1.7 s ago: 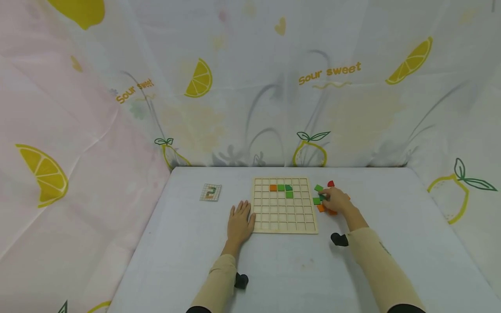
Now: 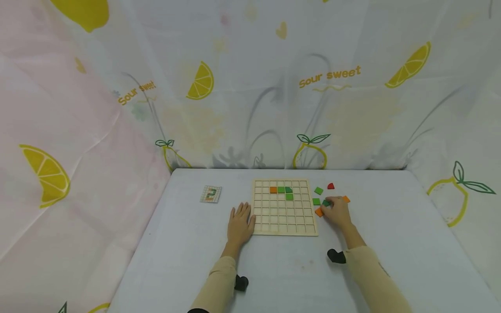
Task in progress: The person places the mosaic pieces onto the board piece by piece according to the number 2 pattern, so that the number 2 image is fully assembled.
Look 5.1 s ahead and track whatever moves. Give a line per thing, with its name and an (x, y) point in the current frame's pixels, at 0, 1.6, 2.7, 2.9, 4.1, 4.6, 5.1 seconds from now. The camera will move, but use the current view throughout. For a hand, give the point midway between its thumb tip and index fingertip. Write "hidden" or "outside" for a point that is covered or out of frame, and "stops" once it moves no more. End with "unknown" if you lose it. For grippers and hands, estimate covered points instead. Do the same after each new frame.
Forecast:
dark green quarter-circle tile: (326, 203) (327, 205) (291, 205) (290, 205) hidden (290, 203) (290, 203)
right hand: (321, 203) (324, 206) (288, 206) (286, 206) (284, 193) (298, 194) (325, 209)

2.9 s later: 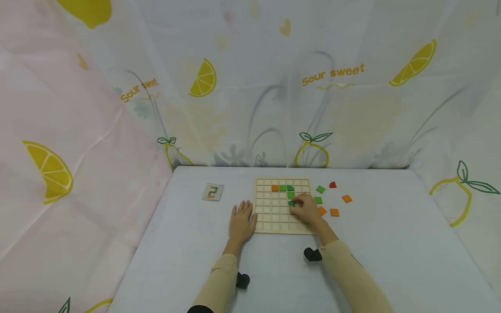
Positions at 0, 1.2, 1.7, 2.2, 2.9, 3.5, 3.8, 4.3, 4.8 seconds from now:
right hand: (288, 205) (285, 191) (300, 192) (327, 208) (331, 215) (332, 216) stops

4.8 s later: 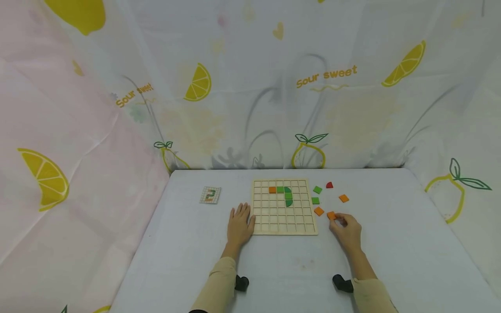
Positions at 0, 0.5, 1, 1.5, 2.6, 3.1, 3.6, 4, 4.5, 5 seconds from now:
orange square tile: (331, 215) (320, 212) (302, 206) (289, 203) (282, 203) (282, 204) (283, 205) (297, 203) (319, 201) (327, 200)
right hand: (330, 220) (318, 215) (300, 209) (287, 206) (279, 205) (279, 206) (280, 207) (294, 206) (316, 204) (321, 203)

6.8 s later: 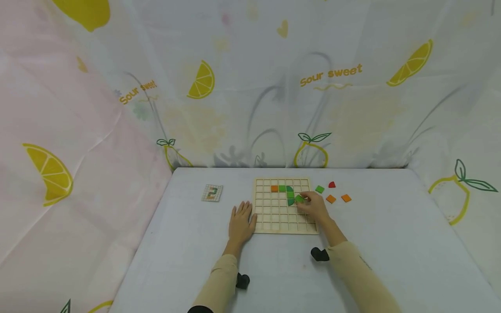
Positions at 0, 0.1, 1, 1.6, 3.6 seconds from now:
light green square tile: (300, 199) (296, 199) (283, 203) stops
right hand: (296, 200) (292, 200) (277, 204) (278, 203) (328, 186)

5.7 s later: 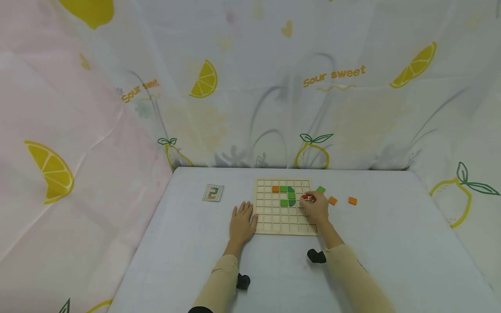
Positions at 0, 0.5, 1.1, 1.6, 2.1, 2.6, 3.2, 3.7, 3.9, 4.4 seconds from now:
red quarter-circle tile: (305, 197) (283, 204) (276, 204) stops
light green square tile: (321, 190) (321, 190) (321, 190) (321, 190) (321, 190) (321, 190) (321, 189) (319, 191) (319, 192) (312, 194)
right hand: (301, 197) (277, 205) (270, 205) (269, 204) (273, 200) (282, 199) (319, 192) (319, 191) (318, 194) (310, 197)

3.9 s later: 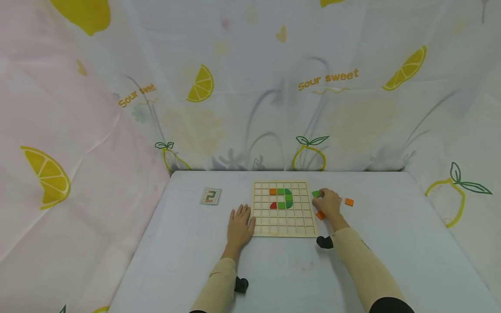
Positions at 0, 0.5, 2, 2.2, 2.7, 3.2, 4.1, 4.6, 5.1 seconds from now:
light green square tile: (316, 194) (308, 196) (273, 212) stops
right hand: (315, 196) (306, 199) (268, 215) (269, 214) (272, 217) (284, 213) (320, 215) stops

